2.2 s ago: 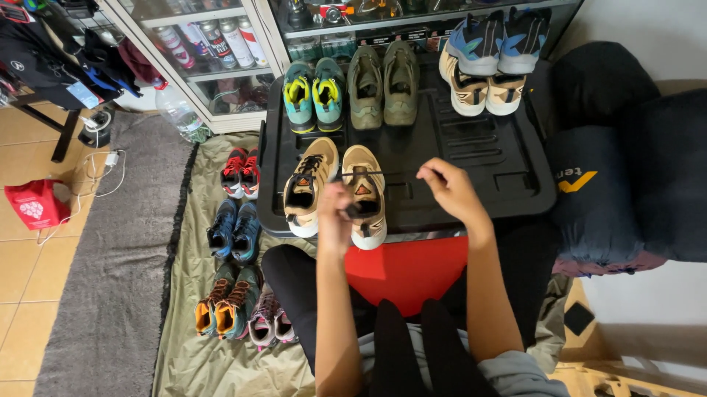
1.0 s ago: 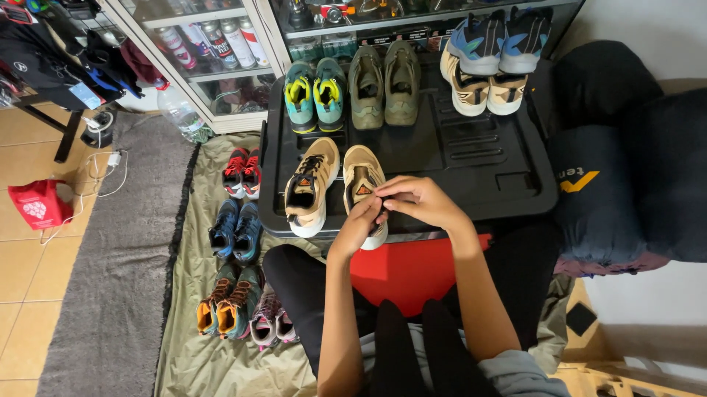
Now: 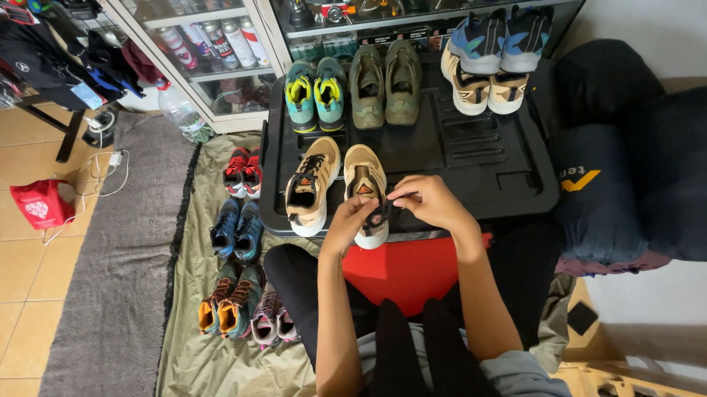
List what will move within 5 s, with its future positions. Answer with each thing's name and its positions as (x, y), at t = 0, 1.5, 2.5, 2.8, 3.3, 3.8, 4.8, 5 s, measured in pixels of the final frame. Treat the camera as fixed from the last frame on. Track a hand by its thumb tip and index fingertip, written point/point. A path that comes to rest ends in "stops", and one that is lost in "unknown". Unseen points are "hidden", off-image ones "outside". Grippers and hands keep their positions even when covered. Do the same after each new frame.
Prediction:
black shoelace: (379, 212) (376, 185) (394, 193) (374, 181) (393, 197) (392, 191) (378, 194) (383, 193)
left hand: (377, 199)/(378, 205) (371, 190)/(379, 197) (387, 199)/(396, 195) (367, 187)/(373, 194) (385, 204)/(391, 198) (381, 197)/(392, 205) (380, 196)/(380, 195) (387, 198)/(383, 200)
right hand: (396, 202)/(390, 198) (391, 194)/(390, 192) (398, 191)/(395, 187) (380, 197)/(378, 198) (388, 199)/(390, 198) (399, 190)/(401, 189) (386, 191)/(385, 189) (390, 188)/(388, 188)

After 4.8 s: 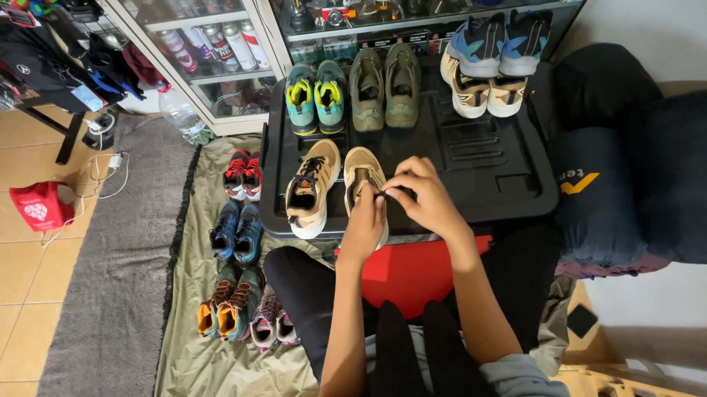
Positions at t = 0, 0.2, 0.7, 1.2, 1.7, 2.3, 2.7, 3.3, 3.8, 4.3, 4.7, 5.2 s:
black shoelace: (379, 194) (384, 193) (394, 201) (385, 186) (374, 192) (392, 209) (383, 192) (371, 193) (385, 198) (389, 191) (370, 185) (380, 200)
left hand: (381, 196)/(382, 196) (388, 198)/(384, 200) (395, 205)/(395, 199) (382, 191)/(378, 191) (377, 191)/(376, 193) (390, 214)/(390, 209) (376, 193)/(372, 194) (374, 191)/(370, 187) (381, 205)/(387, 198) (377, 196)/(378, 189) (360, 190)/(359, 183) (379, 203)/(382, 198)
right hand: (387, 192)/(386, 189) (392, 188)/(389, 188) (408, 196)/(407, 187) (392, 195)/(390, 192) (389, 194)/(387, 196) (391, 200)/(398, 199) (386, 198)/(384, 195) (386, 194)/(383, 197) (398, 196)/(399, 191) (391, 197)/(390, 189) (374, 200)/(372, 202) (393, 191)/(394, 193)

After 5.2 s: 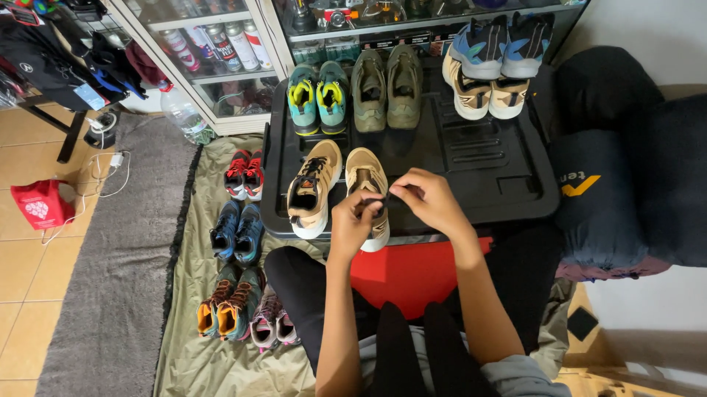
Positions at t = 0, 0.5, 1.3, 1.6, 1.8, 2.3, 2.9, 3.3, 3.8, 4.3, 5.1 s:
black shoelace: (381, 200) (394, 197) (370, 188) (370, 198) (368, 200) (371, 179) (374, 184) (374, 189) (377, 193) (375, 184) (373, 189)
left hand: (381, 202)/(383, 197) (380, 203)/(380, 194) (368, 190)/(365, 185) (370, 198)/(378, 194) (371, 202)/(371, 195) (378, 192)/(358, 176) (383, 197)/(372, 182) (380, 200)/(375, 184) (386, 201)/(380, 184) (384, 197)/(374, 176) (386, 197)/(375, 174)
right hand: (394, 190)/(395, 192) (389, 203)/(385, 188) (376, 197)/(376, 200) (381, 193)/(381, 197) (380, 194)/(377, 197) (383, 178)/(379, 177) (383, 186)/(380, 180) (388, 187)/(387, 186) (391, 180)/(390, 175) stops

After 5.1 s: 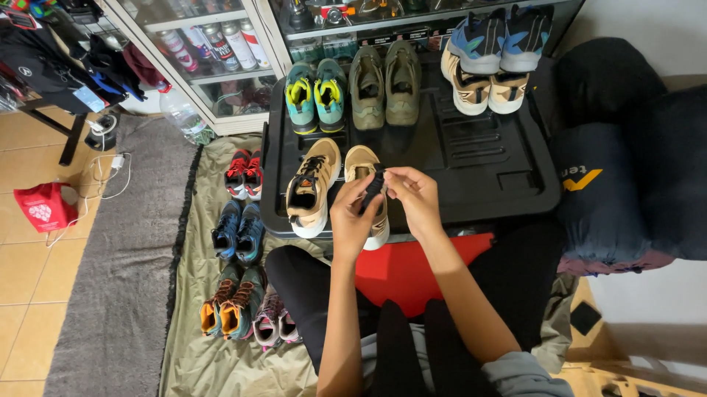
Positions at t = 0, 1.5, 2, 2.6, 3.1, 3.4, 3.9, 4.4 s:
black shoelace: (372, 189) (369, 190) (367, 187) (369, 190) (368, 197) (366, 199) (366, 202) (374, 195)
left hand: (385, 196)/(374, 173) (381, 192)/(375, 180) (374, 192)/(369, 179) (372, 194)/(370, 179) (376, 197)/(378, 187) (374, 202)/(376, 192) (375, 206)/(376, 194) (373, 200)/(363, 189)
right hand: (385, 177)/(385, 171) (385, 183)/(387, 176) (379, 184)/(378, 184) (386, 188)/(386, 179) (388, 197)/(387, 195) (385, 205)/(385, 198) (384, 206)/(383, 198) (385, 206)/(384, 182)

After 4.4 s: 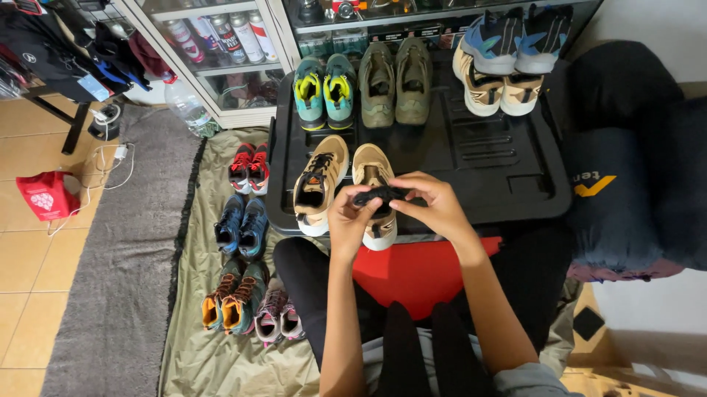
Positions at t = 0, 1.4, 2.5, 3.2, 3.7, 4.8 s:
black shoelace: (380, 195) (434, 193) (425, 186) stops
left hand: (379, 200)/(368, 188) (384, 200)/(362, 176) (378, 214)/(359, 184) (372, 159)/(381, 157) (381, 200)/(370, 178) (360, 214)/(363, 207)
right hand: (390, 207)/(391, 182) (430, 200)/(429, 185) (376, 192)/(395, 172) (403, 213)/(389, 200) (400, 204)/(397, 197) (376, 172)/(384, 170)

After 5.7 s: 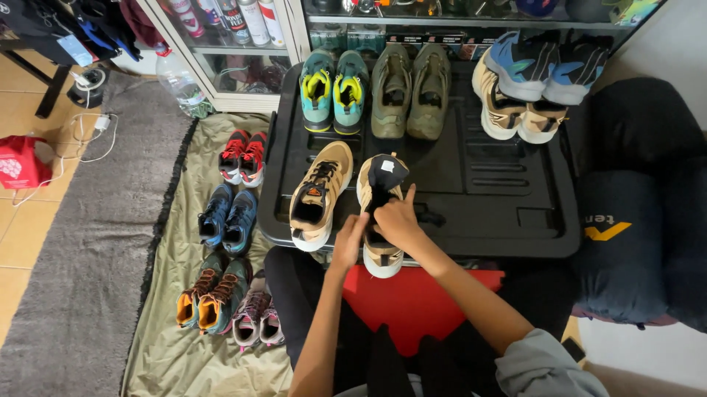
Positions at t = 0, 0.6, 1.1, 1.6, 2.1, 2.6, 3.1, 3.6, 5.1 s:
black and cream insole: hidden hidden (378, 211) (401, 227) (430, 212) (428, 223) (420, 222) (412, 189) (431, 176)
left hand: (366, 215)/(368, 221) (354, 214)/(361, 222) (359, 213)/(360, 216) (361, 210)/(353, 209) (412, 212)/(434, 194) (417, 225)/(424, 202) (405, 225)/(413, 203) (401, 202)/(401, 185) (440, 202)/(431, 173)
right hand: (379, 226)/(387, 223) (368, 222)/(379, 222) (374, 191)/(376, 197) (408, 222)/(415, 226) (433, 268)/(439, 260) (458, 202)/(463, 174) (488, 172)/(503, 138) (480, 188)/(461, 174) (465, 189)/(444, 170)

